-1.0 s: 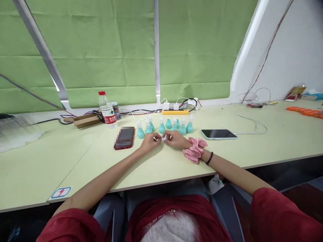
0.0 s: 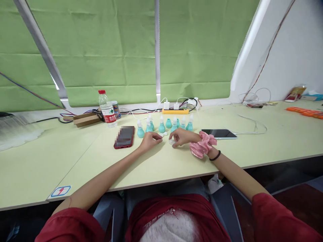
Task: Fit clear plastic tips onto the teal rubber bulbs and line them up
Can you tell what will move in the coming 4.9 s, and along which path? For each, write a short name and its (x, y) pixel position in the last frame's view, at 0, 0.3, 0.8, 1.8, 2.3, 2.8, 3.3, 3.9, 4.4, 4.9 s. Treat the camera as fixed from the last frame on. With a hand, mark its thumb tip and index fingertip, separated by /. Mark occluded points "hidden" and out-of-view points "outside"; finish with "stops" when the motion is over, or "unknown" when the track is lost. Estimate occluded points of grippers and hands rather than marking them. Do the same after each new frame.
clear plastic tip: (172, 142) (166, 139) (167, 140) (166, 140) (165, 140) (165, 139) stops
left hand: (162, 140)/(163, 140) (163, 141)/(163, 138) (163, 140)/(163, 138) (163, 139)/(166, 139) (164, 139)/(164, 137) (163, 139)/(165, 137) (163, 137)/(166, 136) stops
right hand: (174, 147)/(170, 142) (166, 141)/(162, 135) (167, 143)/(163, 139) (168, 137)/(166, 137) (167, 136)/(165, 135) (167, 139)/(167, 142) (167, 137)/(166, 140) (165, 137)/(162, 134) (165, 139)/(163, 136) (164, 140)/(163, 136)

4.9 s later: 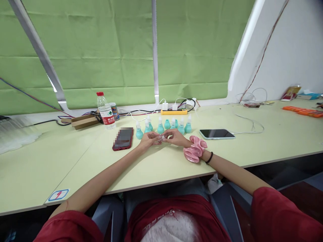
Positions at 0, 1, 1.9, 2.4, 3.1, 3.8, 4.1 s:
teal rubber bulb: (168, 124) (168, 124) (165, 135) (164, 140) (168, 137) stops
clear plastic tip: (161, 138) (159, 137) (159, 136) (157, 132) (161, 135) (163, 136) (164, 136)
left hand: (162, 137)/(160, 138) (159, 133)/(159, 133) (159, 134)/(158, 133) (157, 131)/(159, 131) (161, 135)/(160, 132) (162, 138)/(161, 137) (164, 139)/(161, 137)
right hand: (162, 141)/(162, 138) (165, 121)/(165, 118) unknown

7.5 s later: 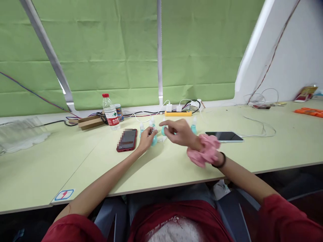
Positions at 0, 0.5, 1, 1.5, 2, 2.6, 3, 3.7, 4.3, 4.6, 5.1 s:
teal rubber bulb: (154, 141) (154, 142) (156, 149) (156, 141) (158, 142) (158, 142) (158, 141) (159, 135) (160, 129) (159, 131) (160, 132)
clear plastic tip: hidden hidden (160, 140) (161, 137) (161, 138) (162, 138) (163, 140) (163, 141) (162, 120) (158, 123) (159, 125)
small clear plastic cap: hidden (166, 139) (169, 132) (167, 133) (166, 134) (165, 136) (167, 137) (165, 139) (163, 114) (157, 119) (158, 121)
left hand: (157, 131)/(157, 131) (159, 134)/(160, 135) (164, 141)/(163, 141) (165, 140)/(165, 139) (165, 140)/(163, 136) (164, 140)/(162, 137) (166, 142)/(165, 142) (166, 143)/(163, 139) (156, 130)/(159, 128) (157, 142)/(158, 138) (158, 144)/(159, 141)

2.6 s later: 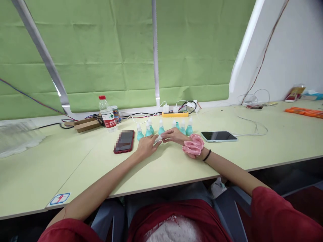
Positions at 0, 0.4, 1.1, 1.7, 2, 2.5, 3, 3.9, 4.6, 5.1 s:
teal rubber bulb: (154, 143) (154, 142) (156, 136) (157, 130) (156, 132) stops
clear plastic tip: (158, 139) (159, 141) (160, 141) (159, 121) (155, 124) (155, 126) stops
clear plastic tip: hidden hidden hidden hidden hidden hidden (155, 142) (161, 144) stops
small clear plastic cap: (161, 137) (163, 138) (162, 139) (160, 116) (154, 120) (155, 122) stops
left hand: (161, 141)/(158, 137) (163, 142)/(162, 142) (162, 143)/(160, 140) (153, 131)/(155, 129) (154, 142)/(155, 139) (155, 145)/(156, 142) (153, 145)/(157, 142) (156, 145)/(159, 145) (162, 148)/(162, 146) (162, 148)/(162, 146)
right hand: (163, 137)/(161, 138) (167, 140)/(163, 139) (163, 138)/(163, 141) (158, 113)/(161, 117) (153, 117)/(154, 117) (154, 120)/(155, 118) (158, 122)/(159, 122) (165, 144)/(163, 144) stops

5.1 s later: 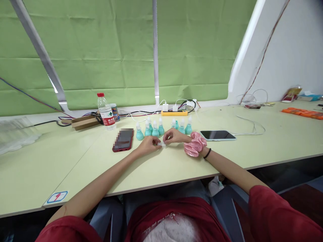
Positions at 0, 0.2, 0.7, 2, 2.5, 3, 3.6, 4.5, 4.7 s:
teal rubber bulb: (177, 125) (177, 125) (177, 125) (177, 125) (177, 125) (177, 125) (177, 125) (176, 108) (175, 104)
left hand: (161, 146)/(161, 145) (160, 146)/(161, 145) (161, 146)/(161, 146) (163, 144)/(163, 143) (163, 142)/(162, 142) (163, 143)/(162, 139) (161, 143)/(163, 139) (160, 144)/(163, 137) (157, 144)/(162, 140)
right hand: (166, 144)/(164, 143) (165, 144)/(164, 143) (165, 144)/(163, 143) (163, 140)/(166, 147) (164, 137)/(167, 143) (163, 137)/(166, 143) (165, 134)/(165, 138) unknown

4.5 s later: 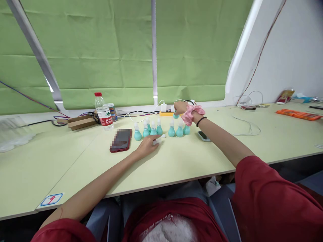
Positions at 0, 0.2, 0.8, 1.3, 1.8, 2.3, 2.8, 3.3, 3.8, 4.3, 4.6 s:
teal rubber bulb: (174, 108) (174, 105) (166, 141) (166, 139) (167, 140) (167, 144) (163, 141) (153, 139) (153, 140) (154, 139) (157, 139)
clear plastic tip: (156, 142) (156, 140) (154, 134) (160, 137) (162, 139) (162, 142) (157, 133) (158, 137) (157, 139) (159, 137) (161, 136)
left hand: (158, 144)/(161, 137) (155, 145)/(160, 140) (155, 134)/(154, 131) (160, 137)/(159, 135) (162, 141)/(161, 139) (162, 145)/(163, 144) (160, 134)/(158, 133) (160, 138)/(160, 137) (160, 140)/(159, 141) (161, 139)/(159, 140) (161, 139)/(159, 137)

